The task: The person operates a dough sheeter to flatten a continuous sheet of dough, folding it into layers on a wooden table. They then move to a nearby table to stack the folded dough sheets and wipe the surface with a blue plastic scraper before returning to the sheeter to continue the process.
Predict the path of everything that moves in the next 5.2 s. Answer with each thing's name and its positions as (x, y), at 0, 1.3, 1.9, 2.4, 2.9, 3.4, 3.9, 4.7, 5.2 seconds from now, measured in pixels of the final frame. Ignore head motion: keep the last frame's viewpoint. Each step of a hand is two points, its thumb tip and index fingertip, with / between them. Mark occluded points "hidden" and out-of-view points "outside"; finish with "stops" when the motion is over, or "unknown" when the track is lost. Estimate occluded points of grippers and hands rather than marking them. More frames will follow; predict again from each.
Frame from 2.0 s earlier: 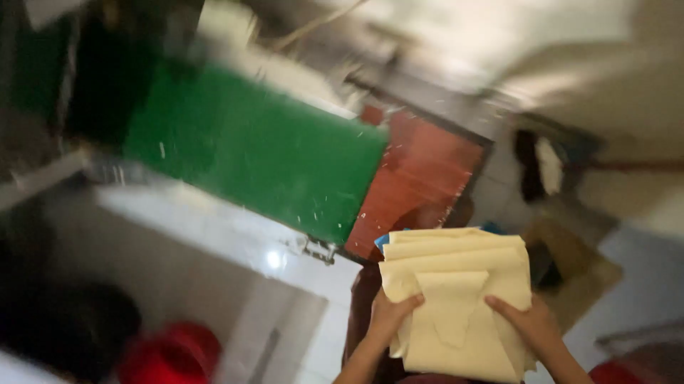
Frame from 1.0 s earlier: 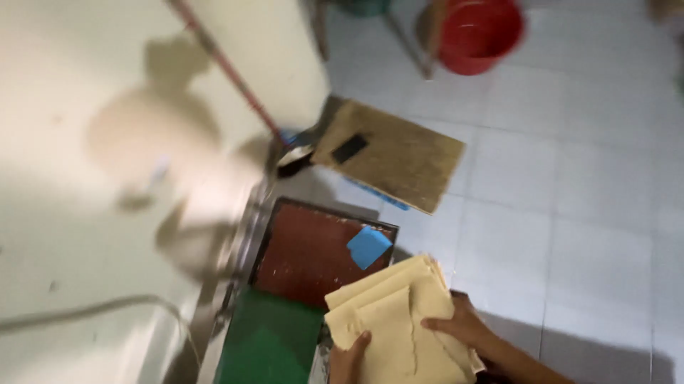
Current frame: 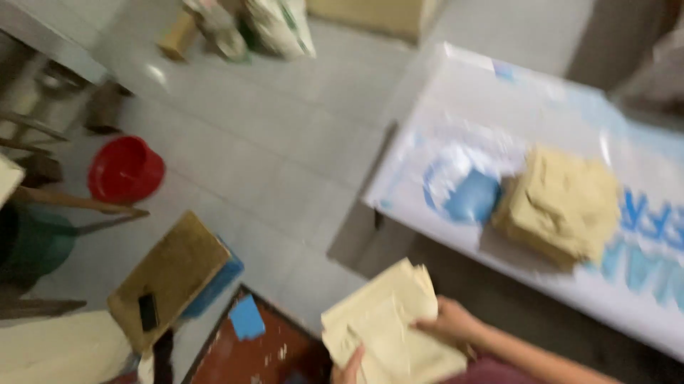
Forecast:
folded stack of dough sheets: (390, 329) outside outside outside outside hidden hidden hidden hidden
large blue plastic scraper: (472, 197) (472, 197) (472, 197) (472, 197) (472, 197) (472, 197) (477, 202) (458, 184) outside
right hand: (415, 328)/(422, 317) outside outside outside outside (581, 210)/(591, 187) (464, 219)/(504, 223) (455, 196)/(468, 203) outside

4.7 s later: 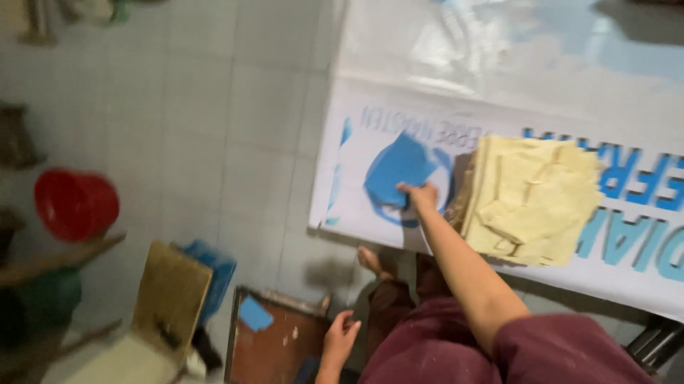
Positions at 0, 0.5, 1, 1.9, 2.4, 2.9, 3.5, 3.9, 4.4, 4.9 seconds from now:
large blue plastic scraper: (399, 171) outside (569, 62) (459, 92) (421, 89) (422, 139) (422, 176) (395, 173) (421, 223) (568, 223)
left hand: (357, 324)/(352, 314) (344, 288)/(339, 282) (352, 278)/(345, 272) (362, 277)/(356, 268) (362, 282)/(355, 274) (351, 269)/(342, 259) (376, 204)/(349, 167) (384, 197)/(366, 156) (380, 209)/(378, 196) (464, 237)/(462, 219)
right hand: (398, 187)/(416, 186) (682, 137)/outside (548, 85)/(560, 72) (453, 114)/(458, 109) (437, 116)/(433, 112) (433, 164)/(426, 148) (430, 200)/(435, 192) (393, 191)/(407, 182) (428, 239)/(433, 226) (573, 240)/(595, 244)

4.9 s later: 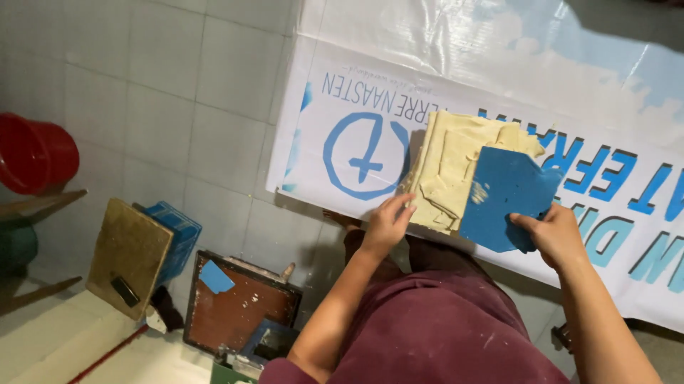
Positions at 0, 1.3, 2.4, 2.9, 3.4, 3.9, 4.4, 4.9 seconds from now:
large blue plastic scraper: (509, 198) (435, 146) hidden hidden hidden hidden (365, 188) (365, 188)
left hand: (413, 208)/(413, 190) (325, 231)/(307, 224) (206, 308)/(217, 307) (177, 313)/(185, 310) (149, 350)/(155, 345) (153, 342)/(158, 330) (121, 310)/(122, 298) (205, 294)/(209, 291)
right hand: (513, 216)/(532, 222) (465, 158)/(474, 150) (217, 163)/(216, 157) (140, 238)/(146, 233) (83, 310)/(74, 301) (105, 324)/(98, 316) (89, 350)/(89, 341) (174, 291)/(181, 289)

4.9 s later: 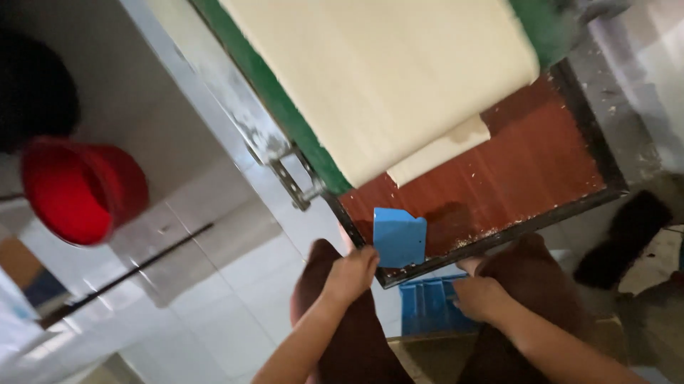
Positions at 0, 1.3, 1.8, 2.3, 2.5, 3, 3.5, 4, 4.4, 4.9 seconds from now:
long continuous dough sheet: (385, 80) (435, 58) (441, 49) (447, 65) (446, 63) (452, 67) (461, 64) (457, 56) (455, 72) (456, 74)
left hand: (375, 265)/(370, 261) (378, 197)/(364, 172) (397, 180)/(380, 143) (397, 173)/(397, 163) (395, 172)/(394, 159) (398, 176)/(390, 153) (401, 156)/(376, 178) (383, 166)/(368, 141) (400, 165)/(401, 155) (399, 169)/(399, 158)
right hand: (454, 300)/(457, 285) (529, 147)/(538, 120) (512, 85)/(547, 87) (514, 78)/(534, 73) (515, 84)/(533, 76) (512, 87)/(523, 79) (500, 98)/(504, 90) (490, 118)/(495, 99) (512, 82)/(539, 86) (512, 87)/(532, 80)

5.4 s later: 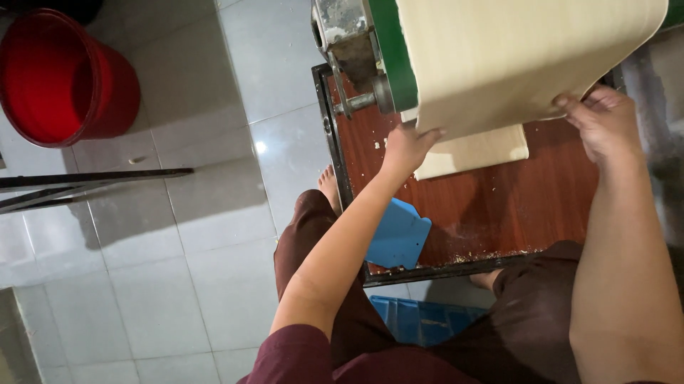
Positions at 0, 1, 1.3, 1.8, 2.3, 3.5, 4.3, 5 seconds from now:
long continuous dough sheet: (513, 77) (504, 88) (510, 83) (512, 78) (512, 87) (503, 92) (508, 83) (515, 90)
left hand: (445, 130)/(414, 145) (419, 161)/(410, 158) (445, 129)/(416, 108) (461, 114)/(457, 110) (452, 138)/(410, 153) (430, 180)/(398, 159) (457, 120)/(439, 121) (452, 141)/(411, 154)
right hand: (557, 97)/(564, 92) (521, 145)/(538, 135) (558, 94)/(591, 66) (596, 69)/(623, 52) (556, 100)/(575, 111) (508, 149)/(546, 139) (618, 77)/(626, 84) (543, 119)/(548, 108)

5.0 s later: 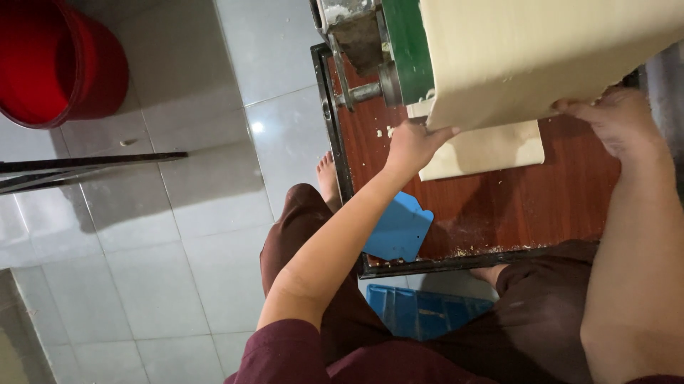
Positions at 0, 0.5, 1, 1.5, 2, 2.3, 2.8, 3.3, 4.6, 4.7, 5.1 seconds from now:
long continuous dough sheet: (529, 75) (522, 84) (514, 89) (510, 78) (515, 76) (525, 78) (524, 85) (517, 92) (516, 84) (517, 84) (526, 89)
left hand: (458, 129)/(414, 142) (432, 165)/(424, 167) (422, 158)/(415, 168) (395, 165)/(391, 159) (457, 126)/(438, 101) (462, 114)/(463, 105) (453, 138)/(427, 149) (427, 175)/(424, 175) (425, 130)/(427, 112) (439, 121)/(440, 108) (480, 121)/(478, 114)
right hand: (557, 107)/(563, 95) (525, 139)/(568, 131) (511, 158)/(549, 143) (567, 89)/(610, 71) (655, 68)/(652, 72) (611, 69)/(629, 55) (561, 111)/(579, 108) (529, 141)/(559, 137) (659, 68)/(663, 73) (658, 69)/(652, 72) (584, 97)/(606, 103)

